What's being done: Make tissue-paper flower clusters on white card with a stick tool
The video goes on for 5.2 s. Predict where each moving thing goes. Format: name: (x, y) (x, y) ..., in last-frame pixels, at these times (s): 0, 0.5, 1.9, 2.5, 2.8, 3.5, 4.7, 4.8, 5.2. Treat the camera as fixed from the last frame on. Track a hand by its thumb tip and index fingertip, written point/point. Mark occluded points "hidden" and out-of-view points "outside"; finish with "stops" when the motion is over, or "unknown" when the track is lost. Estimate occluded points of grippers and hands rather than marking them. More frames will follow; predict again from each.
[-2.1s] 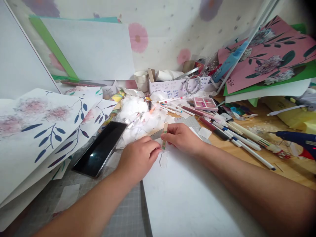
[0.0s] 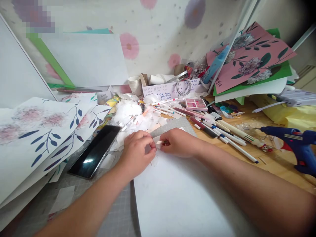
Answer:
green-stained wooden stick tool: hidden (163, 143) (162, 137) (166, 132) (166, 131) (168, 121) (153, 132) (152, 133) (146, 140)
small white tissue piece: (159, 143) (157, 148) (157, 150) (154, 151) (154, 151) hidden hidden hidden hidden
left hand: (152, 148)/(153, 150) (153, 148)/(158, 147) (152, 146)/(155, 150) (140, 134)/(143, 134) (140, 141)/(144, 143) (150, 186)/(150, 194) (132, 146)/(135, 151) (135, 152)/(138, 157) (142, 155)/(145, 161)
right hand: (166, 147)/(171, 150) (163, 149)/(170, 152) (158, 136)/(161, 143) (163, 126)/(163, 131) (163, 123)/(165, 129) (161, 110)/(164, 120) (140, 127)/(144, 134) (146, 117)/(146, 130) (140, 131)/(146, 140)

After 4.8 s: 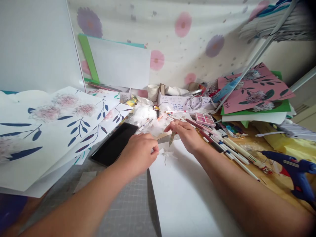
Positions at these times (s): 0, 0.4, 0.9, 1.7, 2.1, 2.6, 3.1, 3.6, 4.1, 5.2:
green-stained wooden stick tool: (172, 136) (166, 141) (166, 145) (169, 145) hidden hidden hidden (169, 142) (167, 144) (167, 146)
small white tissue piece: (160, 151) (164, 153) (165, 156) (167, 156) hidden hidden hidden hidden hidden hidden
small white tissue piece: hidden hidden hidden hidden hidden hidden (161, 142) (164, 158) stops
left hand: (153, 150)/(155, 155) (158, 155)/(161, 160) (160, 154)/(162, 156) (163, 152)/(162, 155) (155, 144)/(158, 147) (155, 143)/(157, 143) (156, 147)/(158, 150) (159, 156)/(160, 161) stops
right hand: (170, 122)/(166, 133) (163, 133)/(166, 141) (161, 137)/(167, 145) (163, 133)/(168, 143) (176, 123)/(174, 127) (174, 132)/(171, 134) (165, 141)/(160, 143) (164, 135)/(171, 142) (160, 139)/(168, 145) (160, 139)/(167, 145)

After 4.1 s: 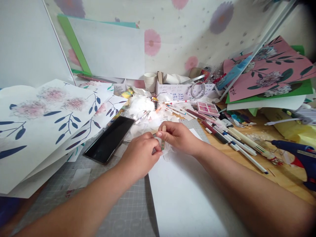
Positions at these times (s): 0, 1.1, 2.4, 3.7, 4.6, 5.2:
green-stained wooden stick tool: (163, 138) (163, 140) hidden (172, 130) (166, 133) (165, 141)
left hand: (157, 151)/(158, 154) (157, 152)/(160, 155) (149, 135)/(153, 136) (147, 148)/(148, 154) (156, 153)/(159, 158) (158, 154)/(161, 155)
right hand: (155, 132)/(165, 139) (155, 132)/(164, 139) (179, 111)/(176, 116) (167, 117)/(160, 127) (161, 124)/(166, 135) (156, 132)/(162, 141)

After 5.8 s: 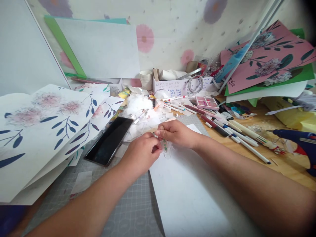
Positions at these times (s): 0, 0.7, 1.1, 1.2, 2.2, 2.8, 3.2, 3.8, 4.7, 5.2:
small white tissue piece: hidden hidden hidden hidden hidden hidden hidden hidden (146, 130) (154, 137)
left hand: (156, 149)/(160, 152) (160, 150)/(162, 152) (159, 149)/(162, 151) (159, 149)/(162, 152) (160, 152)/(162, 155) (158, 144)/(159, 148) (162, 155)/(162, 155) (158, 148)/(161, 151) (145, 131)/(148, 130) (148, 141)/(151, 145)
right hand: (155, 132)/(163, 140) (155, 131)/(163, 139) (154, 131)/(162, 140) (156, 127)/(163, 137) (155, 128)/(162, 137) (156, 125)/(164, 135) (158, 128)/(166, 138) (158, 126)/(164, 135) (173, 115)/(173, 120) (157, 135)/(152, 139)

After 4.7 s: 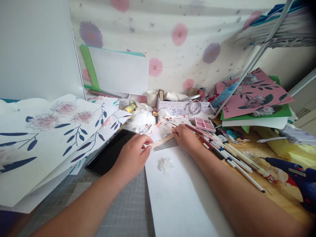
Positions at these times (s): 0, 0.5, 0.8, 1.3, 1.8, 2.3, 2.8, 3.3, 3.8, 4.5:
green-stained wooden stick tool: hidden hidden (167, 151) (165, 158) (166, 159) (166, 162) (165, 161) (172, 152) (167, 158) (167, 155)
small white tissue piece: (150, 145) (157, 153) (160, 161) (164, 173) (165, 172) (166, 172) hidden hidden hidden hidden
left hand: (149, 146)/(151, 146) (151, 156)/(153, 161) (155, 170)/(157, 176) (159, 172)/(161, 175) (159, 172)/(161, 175) (159, 170)/(160, 173) (160, 176)/(161, 173) (165, 180)/(162, 173) (159, 170)/(162, 174) (161, 167)/(160, 173)
right hand: (175, 133)/(174, 138) (160, 151)/(155, 155) (166, 137)/(164, 146) (158, 148)/(165, 158) (159, 149)/(166, 158) (158, 152)/(165, 160) (157, 153)/(164, 162) (166, 140)/(170, 151) (158, 149)/(166, 158) (159, 147)/(165, 155)

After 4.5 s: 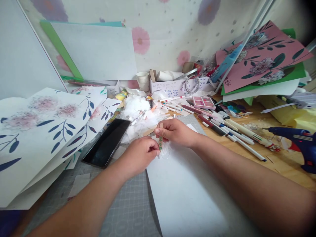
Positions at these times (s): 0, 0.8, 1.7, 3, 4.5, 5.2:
green-stained wooden stick tool: (161, 138) (164, 132) (160, 143) (180, 112) (170, 131) hidden
small white tissue piece: hidden hidden hidden hidden (158, 166) (162, 159)
left hand: (157, 150)/(157, 156) (160, 151)/(161, 157) (157, 150)/(156, 154) (142, 142)/(146, 144) (157, 160)/(158, 163) (157, 158)/(158, 161)
right hand: (151, 131)/(160, 138) (158, 121)/(164, 131) (150, 134)/(159, 142) (181, 99)/(175, 109) (162, 117)/(158, 132) (172, 187)/(166, 180)

